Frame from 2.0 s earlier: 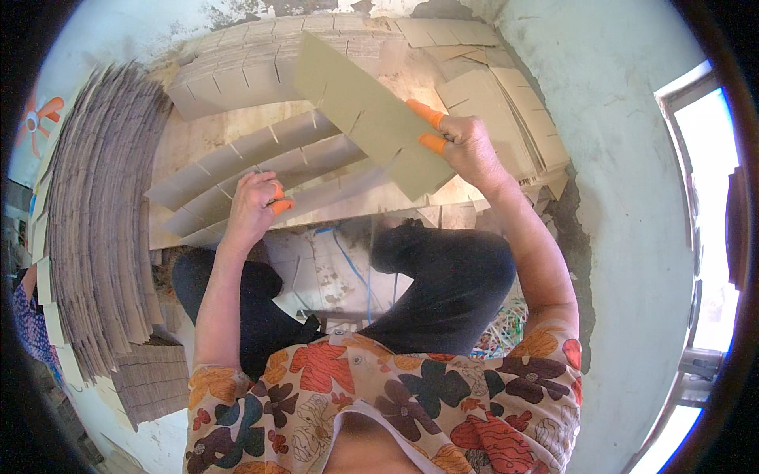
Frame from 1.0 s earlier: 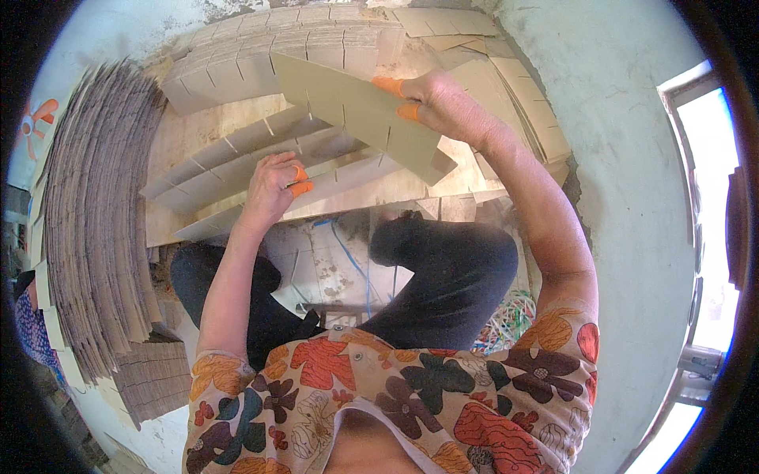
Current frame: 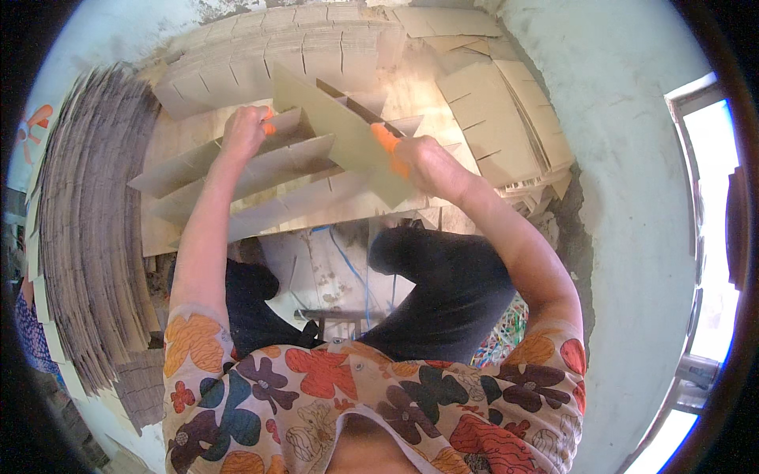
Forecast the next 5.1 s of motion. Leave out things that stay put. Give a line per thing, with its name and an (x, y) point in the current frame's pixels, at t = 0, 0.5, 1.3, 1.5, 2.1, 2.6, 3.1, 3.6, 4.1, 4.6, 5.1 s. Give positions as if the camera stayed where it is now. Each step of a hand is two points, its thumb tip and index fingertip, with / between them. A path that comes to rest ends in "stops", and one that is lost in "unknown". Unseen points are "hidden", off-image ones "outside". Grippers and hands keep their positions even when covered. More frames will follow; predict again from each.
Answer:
cardboard divider grid: (296, 164) (299, 165) (311, 168) (311, 168) (311, 168) (282, 171) (282, 172) (284, 169) (287, 167) (289, 165) (294, 167)
slotted cardboard strip: hidden hidden hidden hidden (537, 71) (312, 133) (299, 142) (295, 138) (291, 153) stops
left hand: (268, 128)/(263, 122) (269, 132)/(261, 129) (283, 137)/(279, 107) (267, 167)/(262, 142) (258, 206)/(244, 187) (292, 208)/(286, 201) (290, 202)/(286, 196) (293, 202)/(290, 195) (297, 201)/(296, 194) (283, 184)/(275, 176) (261, 167)/(253, 165)
right hand: (393, 162)/(383, 149) (392, 172)/(389, 168) (499, 154)/(526, 137) (505, 151)/(529, 137) (545, 100)/(554, 92) (370, 152)/(353, 110) (352, 151)/(328, 115) (344, 157)/(328, 127) (338, 173)/(312, 147) (339, 175)/(315, 145) (342, 182)/(316, 152)

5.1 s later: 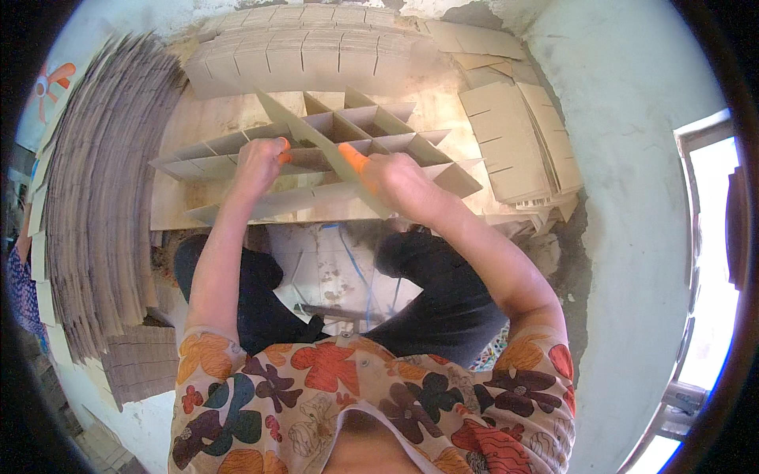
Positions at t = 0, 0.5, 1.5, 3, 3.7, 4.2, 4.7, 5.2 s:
cardboard divider grid: (318, 160) (317, 153) (347, 160) (302, 161) (308, 161) (305, 159) (308, 162) (318, 162)
slotted cardboard strip: hidden hidden hidden (273, 148) (279, 156) (274, 153) (280, 162) (287, 172)
left hand: (288, 155)/(280, 152) (326, 183)/(318, 171) (338, 206)/(338, 155) (292, 196)/(289, 193) (291, 195)/(289, 186) (231, 137)/(224, 131) (228, 142)/(229, 130) (236, 146)/(231, 119)
right hand: (370, 179)/(349, 147) (352, 144)/(348, 140) (518, 177)/(541, 162) (328, 174)/(303, 133) (329, 189)/(305, 149) (340, 194)/(308, 157) (334, 201)/(310, 172) (521, 162)/(544, 154)

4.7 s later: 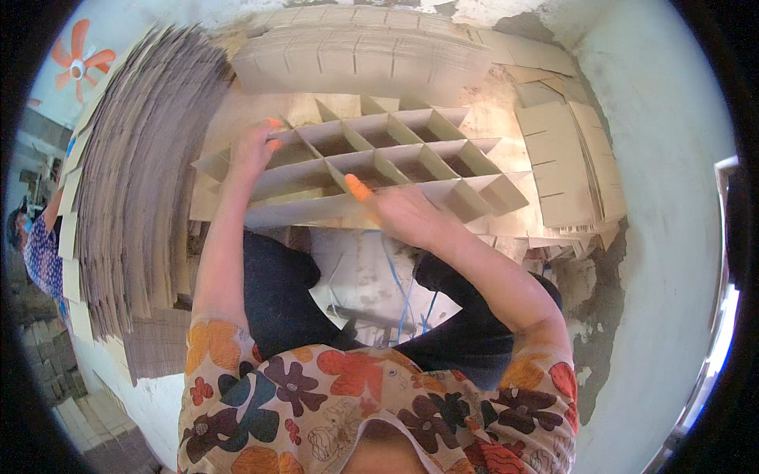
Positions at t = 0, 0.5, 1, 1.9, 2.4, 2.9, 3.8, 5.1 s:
slotted cardboard strip: hidden hidden (571, 170) (577, 164) (595, 92) (286, 150) (296, 188) (291, 185)
left hand: (275, 140)/(276, 127) (283, 145)/(279, 118) (268, 195)/(261, 175) (258, 201)/(248, 186) (263, 217)/(246, 197) (277, 212)/(274, 205) (278, 215)/(268, 201) (259, 211)/(235, 192)
right hand: (381, 209)/(358, 179) (568, 183)/(592, 176) (571, 189)/(592, 186) (598, 181)/(595, 192) (594, 129)/(610, 120) (343, 189)/(315, 122) (377, 166)/(368, 137) (606, 159)/(613, 158)

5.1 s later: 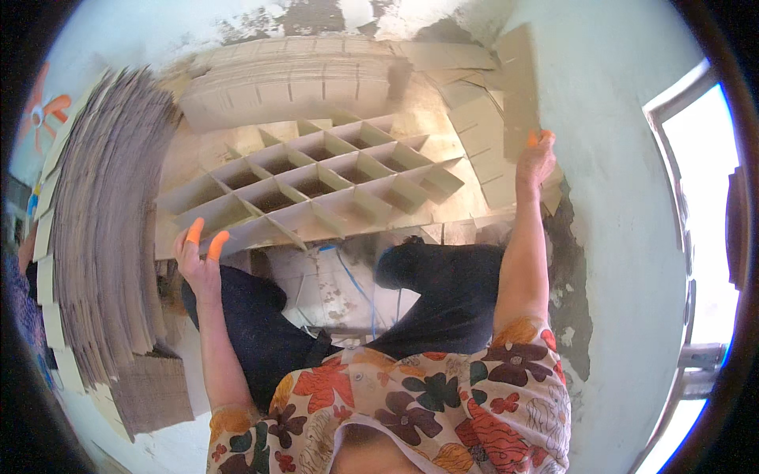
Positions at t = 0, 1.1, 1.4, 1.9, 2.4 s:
cardboard divider grid: (311, 184) (297, 188) (293, 187) (289, 186) (288, 201)
slotted cardboard strip: (519, 95) (191, 194) (203, 206) (211, 213) hidden
left hand: (223, 236)/(200, 220) (224, 240)/(218, 237) (226, 240)/(220, 237) (227, 239)/(211, 220) (231, 208)/(219, 164)
right hand: (532, 134)/(539, 133) (226, 201)/(209, 172) (239, 219)/(227, 204) (237, 200)/(244, 175) (315, 198)/(320, 173)

